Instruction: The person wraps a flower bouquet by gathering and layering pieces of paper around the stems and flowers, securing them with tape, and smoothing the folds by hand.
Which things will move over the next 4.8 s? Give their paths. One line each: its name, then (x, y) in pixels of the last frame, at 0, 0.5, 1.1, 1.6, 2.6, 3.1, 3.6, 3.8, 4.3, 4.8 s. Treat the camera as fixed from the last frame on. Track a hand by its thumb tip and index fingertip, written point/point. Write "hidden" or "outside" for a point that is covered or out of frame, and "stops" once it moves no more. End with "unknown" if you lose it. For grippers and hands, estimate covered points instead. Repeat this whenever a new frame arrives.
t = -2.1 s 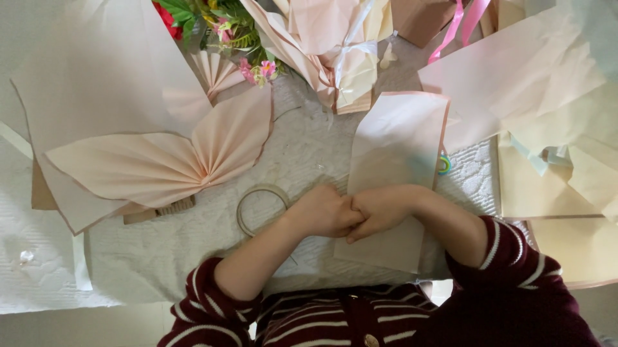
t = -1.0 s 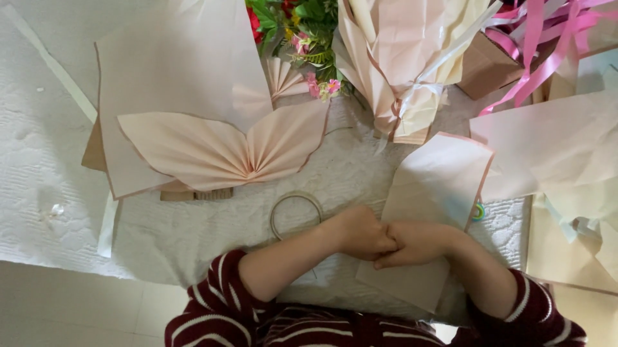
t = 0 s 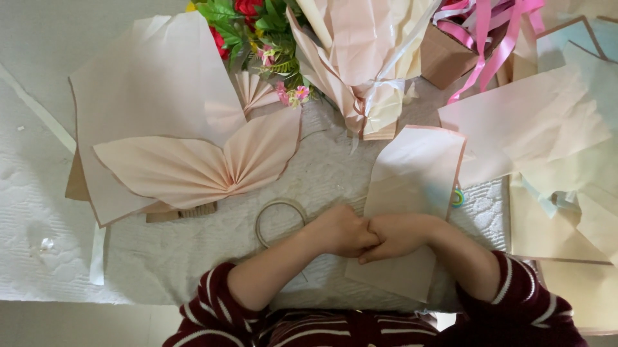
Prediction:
right hand: (358, 259)/(373, 259) (355, 260)/(369, 260) (354, 258)/(372, 257) (358, 256)/(363, 256) stops

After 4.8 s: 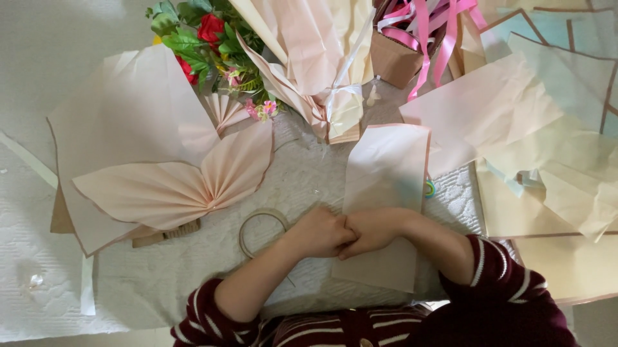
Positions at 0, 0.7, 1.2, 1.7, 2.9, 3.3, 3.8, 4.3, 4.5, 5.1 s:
left hand: (347, 241)/(345, 242) (349, 240)/(350, 238) (343, 242)/(348, 238) (346, 240)/(348, 233) (353, 238)/(370, 229) (352, 246)/(363, 232) (347, 246)/(361, 236) (345, 242)/(355, 230) (345, 239)/(358, 224) (347, 231)/(362, 204)
right hand: (339, 255)/(344, 254) (332, 253)/(355, 246) (330, 253)/(353, 244) (331, 252)/(358, 239) (343, 245)/(334, 233) (344, 249)/(366, 239) (335, 250)/(346, 248) (327, 240)/(346, 235) (335, 247)/(344, 233) (366, 191)/(375, 164)

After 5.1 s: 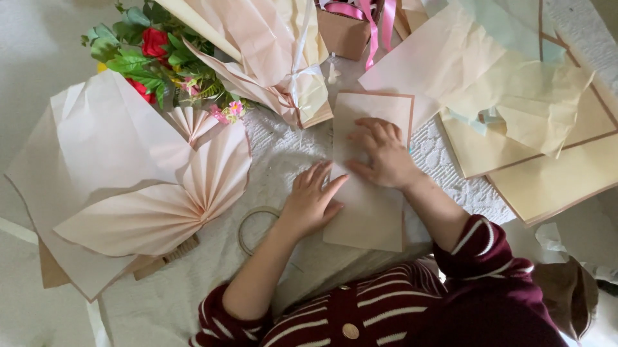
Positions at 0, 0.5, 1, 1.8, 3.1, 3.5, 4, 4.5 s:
narrow pale pink paper sheet with brown edge: (369, 173) (365, 181) (360, 192) (361, 199) stops
bouquet wrapped in cream and pink paper: (259, 37) (259, 37) (259, 37) (238, 4) outside outside outside outside
left hand: (340, 206)/(347, 177) (338, 193)/(341, 175) (331, 182)/(330, 159) (316, 171)/(295, 137) (321, 174)/(311, 152) (338, 116)/(268, 94) (340, 110)/(273, 88) (339, 121)/(278, 93)
right hand: (348, 164)/(350, 137) (333, 188)/(328, 166) (327, 197)/(327, 181) (325, 110)/(338, 80) (305, 108)/(313, 88) (299, 129)/(304, 78) (313, 131)/(314, 90) (312, 125)/(308, 97)

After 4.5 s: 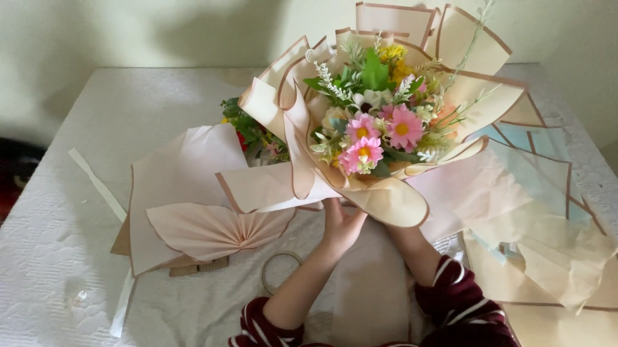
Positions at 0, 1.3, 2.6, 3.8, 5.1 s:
narrow pale pink paper sheet with brown edge: (373, 284) (373, 284) (359, 264) (359, 269) (363, 272)
bouquet wrapped in cream and pink paper: (372, 120) (335, 93) (344, 144) stops
left hand: (372, 204)/(333, 171) (335, 213)/(336, 208) (334, 242)/(332, 212) (334, 240)/(332, 219) (335, 240)/(335, 217)
right hand: (350, 202)/(354, 181) (351, 151)/(349, 148) (355, 260)/(355, 236) (353, 226)/(350, 218) (351, 214)/(353, 184)

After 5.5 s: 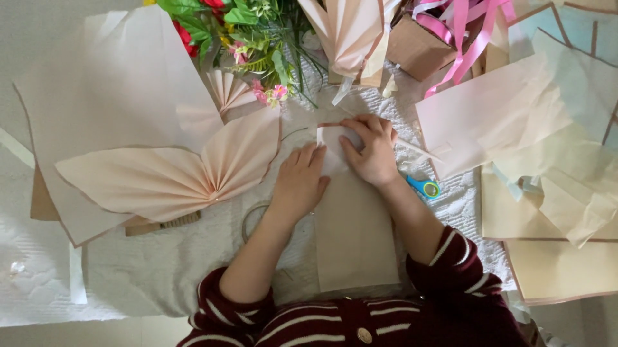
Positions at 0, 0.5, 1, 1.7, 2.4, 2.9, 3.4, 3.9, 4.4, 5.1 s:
narrow pale pink paper sheet with brown edge: (354, 204) (354, 206) (338, 192) (336, 204) (346, 201) (345, 195) (352, 199) stops
left hand: (326, 177)/(323, 148) (325, 178)/(322, 147) (306, 161)/(303, 131) (315, 213)/(296, 186) (331, 214)/(324, 199) (351, 229)/(343, 204) (358, 230)/(345, 191) (364, 238)/(351, 195) (363, 238)/(347, 194) (359, 235)/(341, 194)
right hand: (341, 142)/(342, 126) (345, 139)/(374, 102) (344, 210)/(336, 188) (334, 224)/(324, 188) (348, 222)/(330, 198) (349, 215)/(327, 197) (352, 203)/(343, 179) (352, 205)/(343, 180) (360, 199)/(349, 181) (355, 212)/(345, 191)

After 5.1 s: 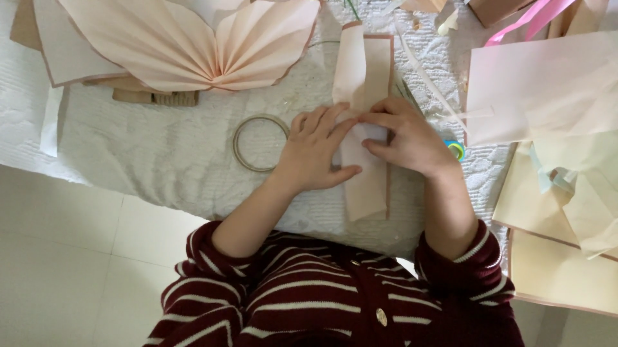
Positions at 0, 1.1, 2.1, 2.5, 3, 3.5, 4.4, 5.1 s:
narrow pale pink paper sheet with brown edge: (365, 130) (354, 127) (353, 131) (360, 126) (366, 125) (348, 94) (337, 135) (337, 135)
roll of white tape: (262, 143) (262, 143) (262, 143) (262, 143) (262, 143) (269, 152) (386, 76) (367, 95)
left hand: (360, 171)/(354, 121) (360, 66)/(324, 59) (370, 103)/(339, 79) (359, 121)/(351, 111) (350, 131)/(349, 117) (288, 64)/(307, 53) (392, 96)/(390, 8) (365, 90)/(387, 58)
right hand: (364, 145)/(361, 118) (354, 159)/(355, 152) (355, 165)/(360, 147) (354, 162)/(360, 145) (330, 167)/(325, 159) (283, 159)/(282, 157) (402, 109)/(383, 103) (375, 121)/(366, 124)

